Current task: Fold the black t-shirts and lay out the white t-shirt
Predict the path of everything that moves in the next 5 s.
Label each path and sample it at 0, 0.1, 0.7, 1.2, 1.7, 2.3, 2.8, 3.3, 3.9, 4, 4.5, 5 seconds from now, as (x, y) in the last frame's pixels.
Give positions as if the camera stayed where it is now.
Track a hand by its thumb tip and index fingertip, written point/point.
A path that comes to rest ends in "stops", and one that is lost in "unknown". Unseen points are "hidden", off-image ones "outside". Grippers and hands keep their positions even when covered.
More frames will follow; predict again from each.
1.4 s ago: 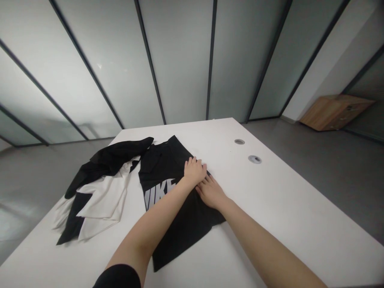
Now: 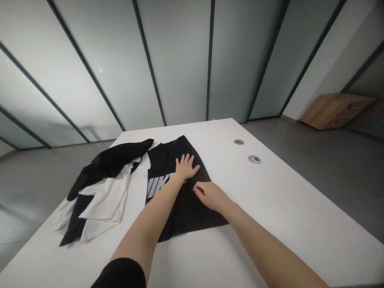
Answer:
black Nike t-shirt: (178, 181) (178, 184) (175, 185) (169, 170) (169, 172) (174, 187) (175, 201) (173, 201) (173, 200) (174, 200) (173, 199) (177, 180)
left hand: (199, 166)/(193, 156) (204, 174)/(199, 162) (202, 176)/(198, 165) (195, 162)/(191, 154) (194, 162)/(190, 155) (203, 184)/(200, 178) (204, 217)/(204, 211) (206, 220)/(203, 199) (205, 222)/(199, 197) (206, 223)/(199, 197) (208, 216)/(199, 191) (205, 179)/(194, 167)
right hand: (196, 191)/(193, 194) (197, 199)/(197, 204) (192, 202)/(190, 204) (187, 213)/(182, 194) (191, 243)/(179, 250) (211, 168)/(201, 171) (196, 186)/(193, 179) (205, 170)/(211, 161) (210, 162)/(216, 155) (210, 162)/(215, 155) (214, 159)/(209, 159) (208, 162)/(202, 163)

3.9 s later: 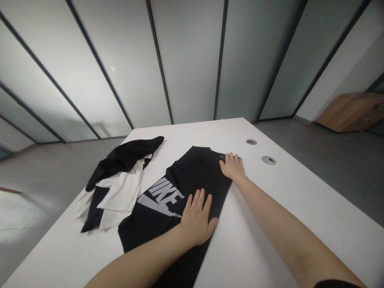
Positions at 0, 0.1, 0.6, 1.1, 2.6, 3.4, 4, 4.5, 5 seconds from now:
black Nike t-shirt: (184, 197) (184, 197) (184, 195) (188, 178) (187, 171) (210, 161) (221, 185) stops
left hand: (218, 220)/(210, 195) (219, 221)/(210, 195) (220, 214)/(210, 189) (217, 178)/(205, 166) (214, 212)/(210, 216) (187, 168)/(188, 162) (173, 164)/(167, 159) (172, 157)/(167, 155) (173, 160)/(172, 159)
right hand: (221, 161)/(226, 155) (221, 161)/(225, 155) (226, 158)/(221, 158) (219, 161)/(213, 162) (197, 190)/(195, 178) (202, 180)/(196, 175) (201, 198)/(203, 196) (198, 209)/(193, 202) (200, 206)/(194, 208)

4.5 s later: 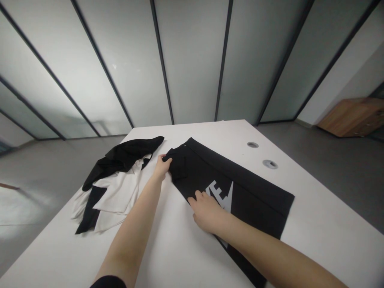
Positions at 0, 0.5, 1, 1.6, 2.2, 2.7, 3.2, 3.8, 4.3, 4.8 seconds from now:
black Nike t-shirt: (220, 190) (219, 190) (212, 191) (217, 183) (216, 181) (215, 180) stops
left hand: (172, 158)/(167, 155) (173, 161)/(172, 160) (161, 162)/(162, 162) (171, 181)/(173, 168) (168, 184)/(169, 182) (178, 170)/(174, 173) (178, 170)/(173, 170) (176, 170)/(177, 169) (184, 176)/(175, 178) (176, 174)/(175, 173)
right hand: (197, 213)/(192, 205) (199, 210)/(193, 212) (209, 229)/(199, 228) (236, 203)/(225, 207) (253, 213)/(240, 210) (253, 193)/(253, 194) unknown

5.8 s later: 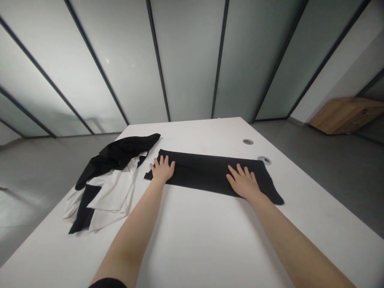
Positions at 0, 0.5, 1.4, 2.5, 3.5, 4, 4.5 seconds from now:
black Nike t-shirt: (210, 173) (210, 174) (211, 173) (208, 188) (208, 187) (208, 187) (208, 182)
left hand: (174, 163)/(169, 157) (159, 160)/(157, 159) (153, 169)/(153, 169) (213, 185)/(212, 175) (173, 163)/(163, 159) (188, 167)/(180, 159) (201, 175)/(197, 165)
right hand: (227, 175)/(229, 167) (242, 170)/(245, 164) (241, 171)/(245, 164) (217, 185)/(211, 175) (240, 170)/(246, 164) (234, 170)/(238, 162) (217, 180)/(219, 168)

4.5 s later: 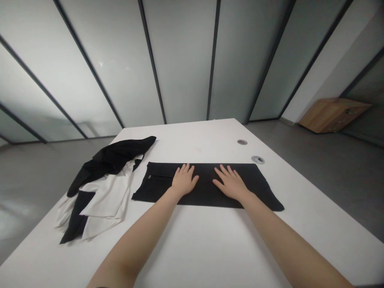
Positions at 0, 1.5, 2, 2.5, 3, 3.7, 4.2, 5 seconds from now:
black Nike t-shirt: (205, 183) (204, 181) (205, 181) (205, 178) (203, 186) (192, 186) (190, 184) (187, 165)
left hand: (197, 176)/(193, 167) (157, 165)/(157, 161) (188, 182)/(182, 176) (177, 174)/(182, 169) (196, 175)/(188, 171) (191, 175)/(188, 163) (190, 173)/(186, 163) (188, 170)/(185, 165)
right hand: (213, 180)/(214, 169) (239, 172)/(240, 166) (239, 171)/(241, 166) (236, 177)/(231, 172) (223, 190)/(222, 192) (202, 206)/(195, 202) (200, 207)/(192, 193) (200, 201)/(193, 195)

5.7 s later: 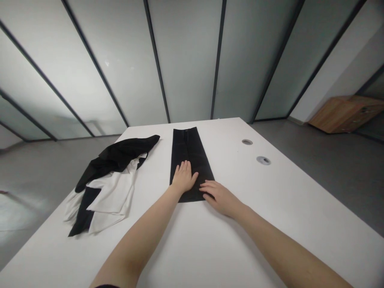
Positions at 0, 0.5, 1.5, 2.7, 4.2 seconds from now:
black Nike t-shirt: (190, 158) (190, 158) (191, 169) (191, 171) (195, 203)
left hand: (195, 173)/(189, 162) (199, 183)/(191, 171) (192, 201)/(191, 205) (198, 173)/(192, 176) (182, 179)/(182, 175)
right hand: (205, 195)/(197, 192) (206, 196)/(198, 193) (205, 200)/(198, 201) (201, 199)/(195, 199) (202, 197)/(195, 191)

